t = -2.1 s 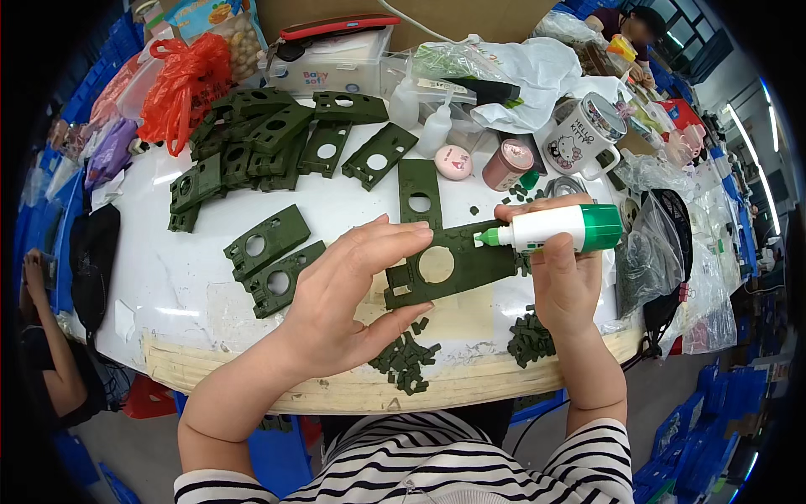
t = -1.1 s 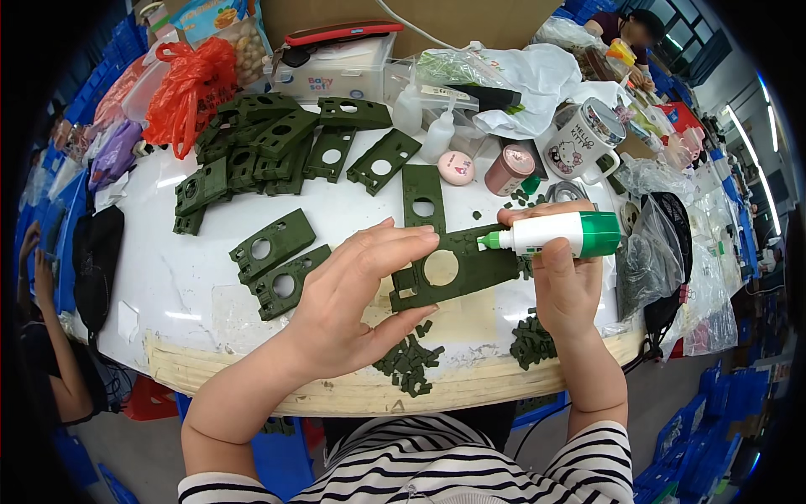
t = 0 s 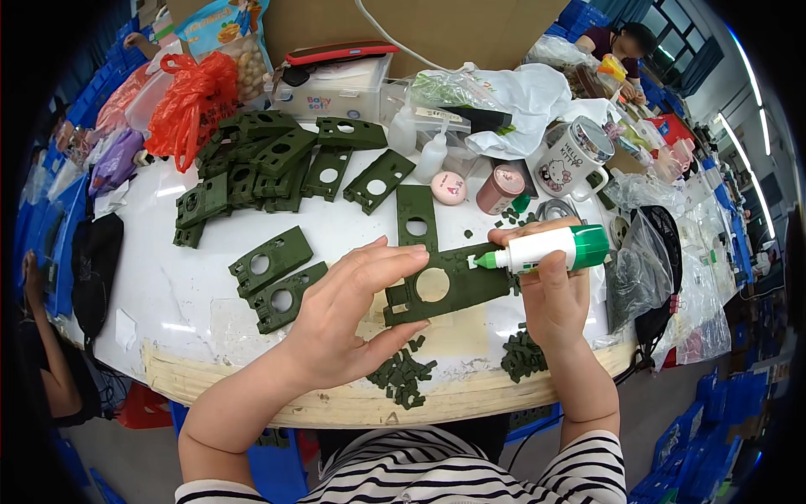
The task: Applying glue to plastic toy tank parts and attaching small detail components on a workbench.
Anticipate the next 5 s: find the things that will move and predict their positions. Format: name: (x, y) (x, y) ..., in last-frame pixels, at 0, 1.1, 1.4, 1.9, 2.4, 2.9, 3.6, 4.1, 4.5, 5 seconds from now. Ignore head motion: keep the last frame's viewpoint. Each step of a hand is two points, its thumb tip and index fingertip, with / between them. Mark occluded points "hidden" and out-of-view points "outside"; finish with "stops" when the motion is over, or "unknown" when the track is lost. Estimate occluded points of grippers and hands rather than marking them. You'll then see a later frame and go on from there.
white and green glue bottle: (547, 251) (541, 255) (546, 247) (542, 250) (514, 285) (503, 286) stops
green plastic tank hull: (447, 282) (446, 283) (446, 283) (425, 272) (446, 345) stops
right hand: (549, 256)/(533, 236) (535, 264)/(527, 239) (554, 249)/(535, 229) (572, 243)/(524, 241) (516, 311)/(495, 266) (489, 311)/(483, 270) (487, 312)/(482, 270) (490, 310)/(482, 270) (498, 311)/(483, 271) (493, 316)/(482, 273)

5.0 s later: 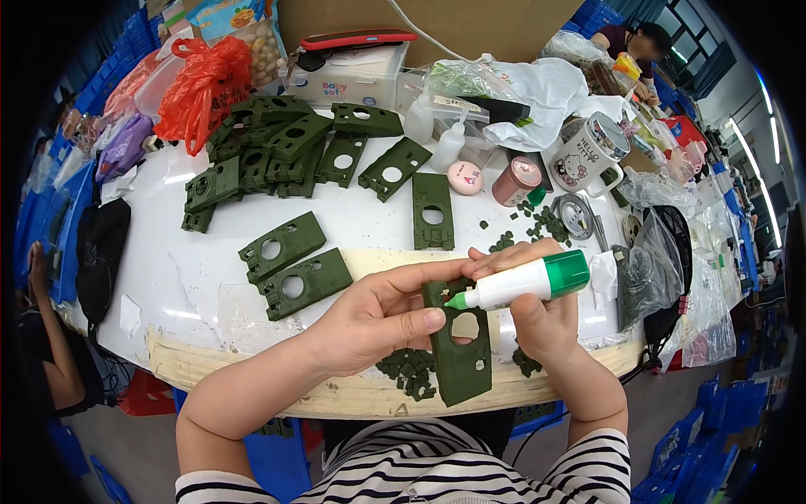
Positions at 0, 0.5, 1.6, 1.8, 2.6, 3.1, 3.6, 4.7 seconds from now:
white and green glue bottle: (520, 282) (520, 282) (548, 263) (548, 263) (548, 263) (548, 264) (547, 264) (587, 233)
green plastic tank hull: (461, 340) (461, 340) (459, 339) (459, 338) (459, 338) (459, 337) (458, 337) (306, 341)
right hand: (512, 307)/(501, 264) (515, 307)/(502, 265) (560, 274)/(531, 248) (560, 274)/(531, 248) (561, 272)/(531, 250) (558, 273)/(531, 250) (555, 272)/(533, 251) (620, 226)/(575, 221)

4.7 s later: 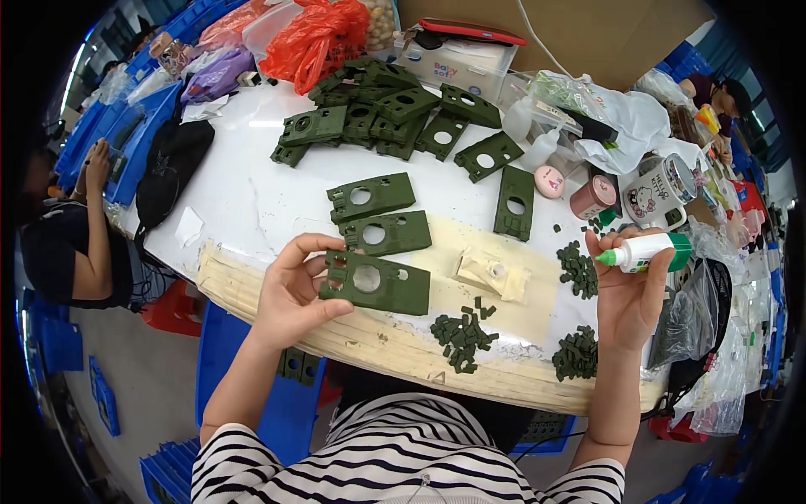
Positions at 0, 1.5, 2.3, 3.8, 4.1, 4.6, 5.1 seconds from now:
white and green glue bottle: (647, 253) (653, 255) (662, 252) (604, 271) stops
green plastic tank hull: (378, 283) (344, 240) (321, 232) stops
green plastic tank hull: (312, 126) (312, 126) (316, 125) (509, 278) stops
green plastic tank hull: (371, 197) (309, 185) (274, 196) stops
green plastic tank hull: (385, 233) (331, 208) (297, 211) stops
left hand: (355, 305)/(343, 238) (337, 265)/(303, 225) (300, 144)/(309, 107) (489, 312)/(512, 243) unknown
right hand: (676, 254)/(639, 240) (681, 256)/(644, 242) (686, 254)/(657, 239) (595, 282)/(595, 250) stops

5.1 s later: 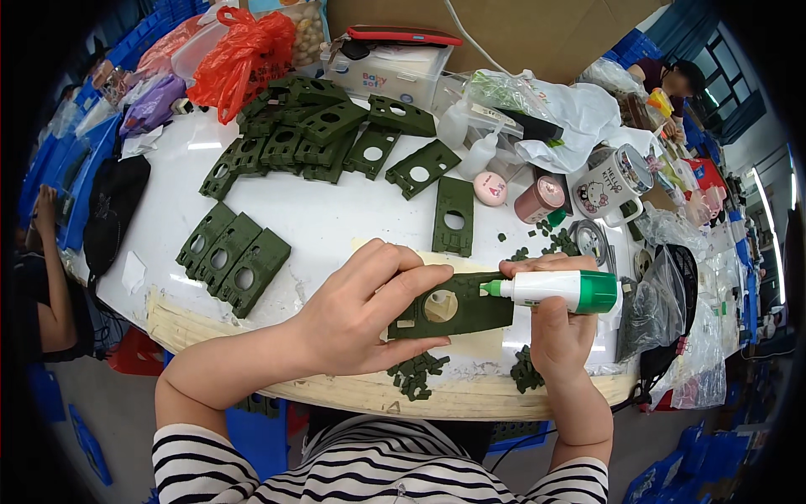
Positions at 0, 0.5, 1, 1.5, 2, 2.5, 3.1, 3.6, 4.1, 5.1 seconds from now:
white and green glue bottle: (554, 291) (554, 290) (556, 287) (553, 290) (564, 281) (569, 289) (525, 317) stops
green plastic tank hull: (450, 305) (451, 305) (451, 304) (451, 304) (451, 299) (448, 318) (450, 362) stops
left hand: (434, 341)/(448, 271) (434, 340)/(449, 272) (432, 339)/(445, 269) (432, 339)/(446, 272) (433, 334)/(437, 254) (432, 327)/(450, 241) (440, 358)/(476, 298) stops
right hand: (540, 302)/(543, 265) (541, 302)/(544, 265) (548, 298)/(545, 266) (540, 302)/(538, 269) (579, 289)/(549, 264) (594, 303)/(554, 271) (516, 347)/(512, 290) (514, 341)/(508, 288) (511, 340)/(510, 286) (513, 348)/(504, 294)

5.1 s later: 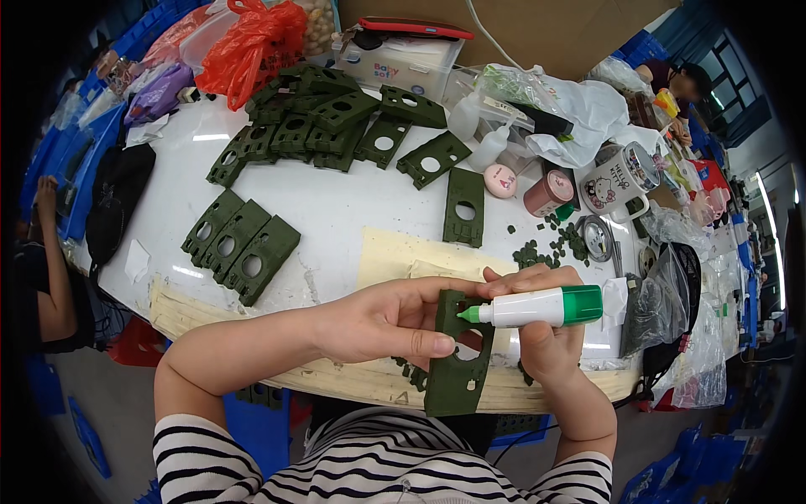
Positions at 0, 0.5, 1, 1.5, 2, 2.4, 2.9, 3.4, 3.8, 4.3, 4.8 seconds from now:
white and green glue bottle: (534, 307) (534, 307) (567, 292) (564, 292) (565, 291) (563, 293) (568, 286) (595, 273) (601, 270) (601, 272) (606, 258)
green plastic tank hull: (461, 353) (461, 353) (460, 345) (459, 346) (460, 344) (460, 345) (460, 345) (395, 293) (296, 305) (293, 276) (291, 278)
left hand: (455, 344)/(489, 291) (456, 345)/(491, 292) (449, 336)/(483, 279) (450, 337)/(485, 280) (451, 334)/(487, 273) (450, 336)/(488, 274) (451, 333)/(488, 271) (369, 350)/(383, 193) (305, 324)/(256, 283) (307, 303)/(274, 256) (410, 124)/(413, 82)
right hand: (526, 337)/(517, 284) (531, 333)/(522, 283) (575, 310)/(553, 269) (567, 310)/(550, 271) (576, 308)/(547, 271) (570, 313)/(547, 271) (583, 300)/(554, 270) (629, 277)/(583, 256) (631, 273)/(587, 255) (632, 277)/(588, 253) (636, 261)/(599, 238)

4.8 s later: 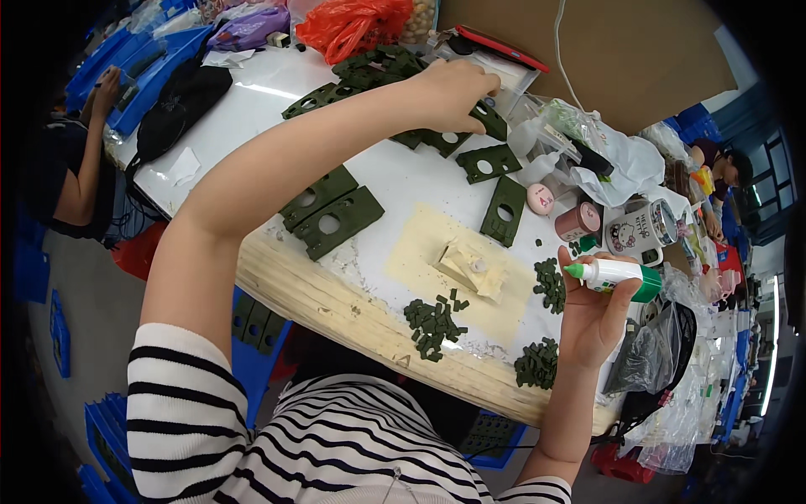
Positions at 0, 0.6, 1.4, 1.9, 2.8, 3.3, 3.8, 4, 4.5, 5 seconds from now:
white and green glue bottle: (616, 277) (619, 269) (583, 282) (579, 285) (578, 287) (580, 287) (579, 288) (579, 288) (583, 284) (572, 299)
green plastic tank hull: (487, 120) (493, 116) (487, 278) (489, 277) (490, 277) (490, 275) (490, 276) (490, 276) (489, 245) (478, 313)
left hand: (478, 127)/(489, 93) (475, 123)/(496, 90) (464, 300)/(509, 244) stops
right hand: (640, 285)/(613, 260) (640, 274)/(618, 250) (594, 294)/(576, 265) (576, 290)/(574, 266) (576, 292)/(573, 265) (585, 292)/(576, 268) (576, 294)/(573, 268) (582, 294)/(574, 268) (612, 291)/(572, 271) (581, 323)/(564, 278)

